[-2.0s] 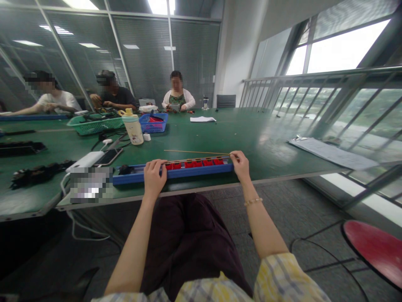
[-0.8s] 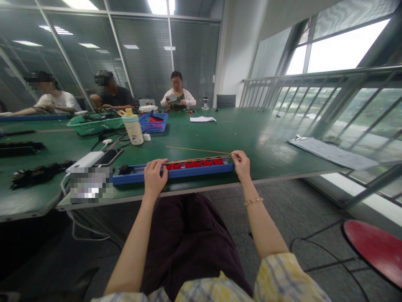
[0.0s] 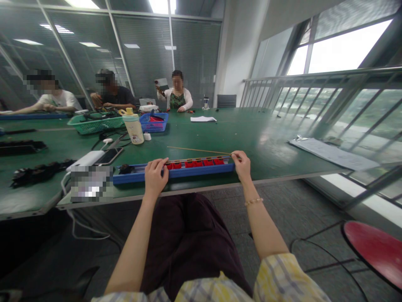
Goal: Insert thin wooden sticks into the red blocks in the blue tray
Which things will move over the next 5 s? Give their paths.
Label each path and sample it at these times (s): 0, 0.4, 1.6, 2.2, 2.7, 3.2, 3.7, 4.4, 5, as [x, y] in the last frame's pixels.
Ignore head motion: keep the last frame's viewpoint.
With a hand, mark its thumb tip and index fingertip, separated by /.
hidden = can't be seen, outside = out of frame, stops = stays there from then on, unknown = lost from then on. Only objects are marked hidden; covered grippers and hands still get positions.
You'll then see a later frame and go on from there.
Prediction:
right hand: [233, 154]/[231, 156] [236, 154]/[234, 153] [231, 154]/[228, 156] [233, 153]/[229, 151] [239, 152]/[236, 152] [234, 152]/[235, 151] [238, 152]/[241, 153] [235, 153]/[237, 152] [247, 153]/[248, 155]

